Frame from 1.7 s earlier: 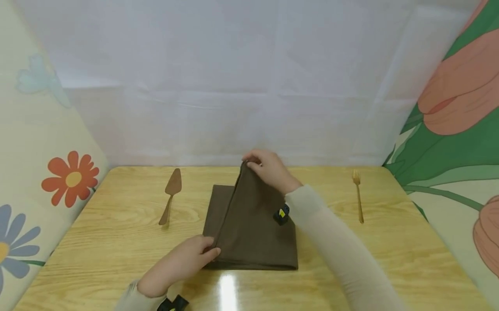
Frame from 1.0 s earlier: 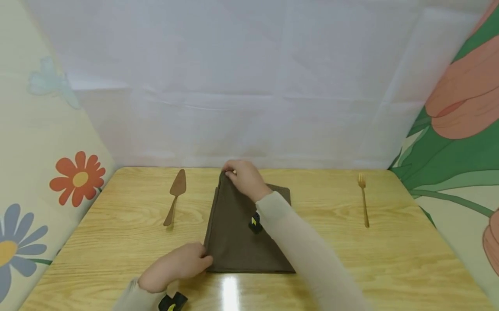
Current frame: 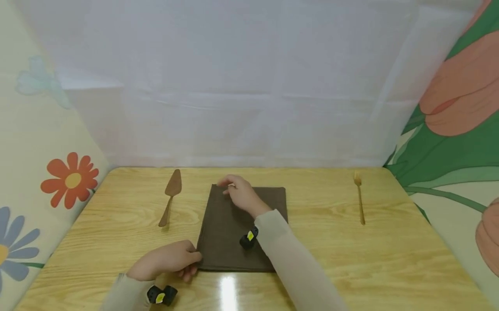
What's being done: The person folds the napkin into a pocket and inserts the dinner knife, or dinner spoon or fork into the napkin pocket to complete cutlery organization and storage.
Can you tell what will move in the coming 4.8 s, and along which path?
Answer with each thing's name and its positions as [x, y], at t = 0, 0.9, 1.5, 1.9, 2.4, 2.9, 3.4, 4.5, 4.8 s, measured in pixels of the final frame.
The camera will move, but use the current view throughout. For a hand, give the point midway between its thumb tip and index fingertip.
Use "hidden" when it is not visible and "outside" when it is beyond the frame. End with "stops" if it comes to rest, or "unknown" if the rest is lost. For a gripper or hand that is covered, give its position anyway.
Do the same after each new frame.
brown cloth napkin: [243, 227] [246, 227] [252, 228] [250, 229] [250, 227] [250, 225] [258, 212] stops
left hand: [184, 264] [201, 231] [237, 204] [246, 200] [237, 203] [225, 221] [216, 230] [230, 204] [228, 206]
right hand: [207, 184] [253, 201] [260, 214] [257, 218] [257, 228] [258, 226] [267, 209] [252, 218] [246, 224]

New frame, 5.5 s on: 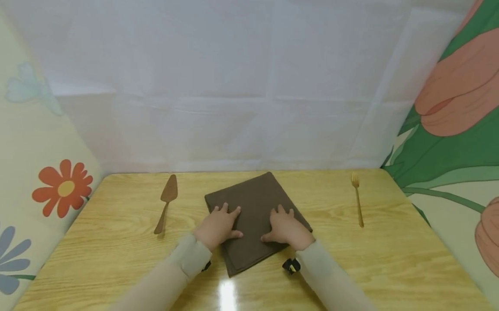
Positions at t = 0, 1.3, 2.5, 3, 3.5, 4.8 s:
left hand: [225, 221] [221, 213] [225, 224] [231, 229] [225, 234] [227, 237]
right hand: [251, 223] [250, 232] [257, 213] [260, 209] [258, 206] [279, 217]

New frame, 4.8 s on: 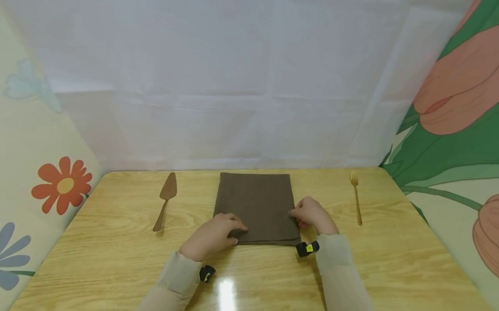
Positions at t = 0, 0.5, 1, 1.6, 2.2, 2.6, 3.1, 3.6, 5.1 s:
left hand: [225, 234] [227, 233] [237, 232] [246, 217] [237, 192] [226, 186] [215, 187] [206, 184] [234, 209]
right hand: [278, 215] [274, 205] [270, 196] [263, 191] [268, 189] [265, 183] [256, 181] [252, 185] [246, 192]

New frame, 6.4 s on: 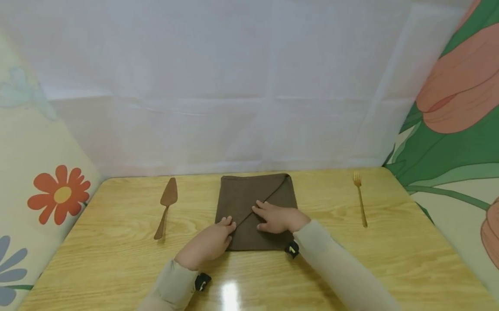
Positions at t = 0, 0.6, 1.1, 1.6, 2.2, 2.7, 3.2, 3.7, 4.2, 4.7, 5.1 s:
brown cloth napkin: [252, 212] [257, 213] [258, 212] [258, 214] [261, 211] [261, 212] [262, 213] [261, 212] [264, 213] stops
left hand: [217, 230] [211, 236] [205, 244] [212, 229] [202, 196] [206, 183] [209, 183] [209, 183] [213, 184] stops
right hand: [239, 216] [252, 194] [258, 189] [249, 200] [225, 230] [212, 251] [212, 251] [213, 250] [213, 254] [219, 251] [221, 252]

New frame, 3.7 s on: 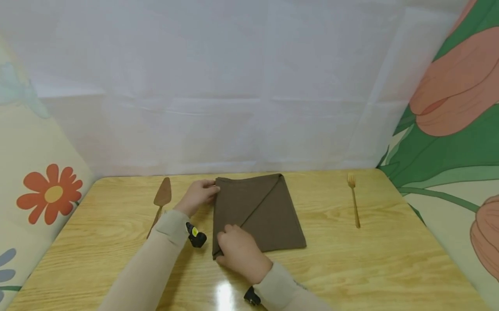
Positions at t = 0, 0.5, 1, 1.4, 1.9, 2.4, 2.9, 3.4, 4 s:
brown cloth napkin: [255, 213] [258, 213] [260, 212] [259, 212] [259, 209] [233, 194] [195, 213] [204, 221] [234, 222]
left hand: [203, 184] [207, 184] [209, 184] [207, 185] [205, 179] [190, 161] [151, 154] [169, 150] [211, 158]
right hand: [206, 251] [206, 255] [211, 252] [213, 252] [225, 238] [217, 223] [201, 236] [211, 231] [251, 222]

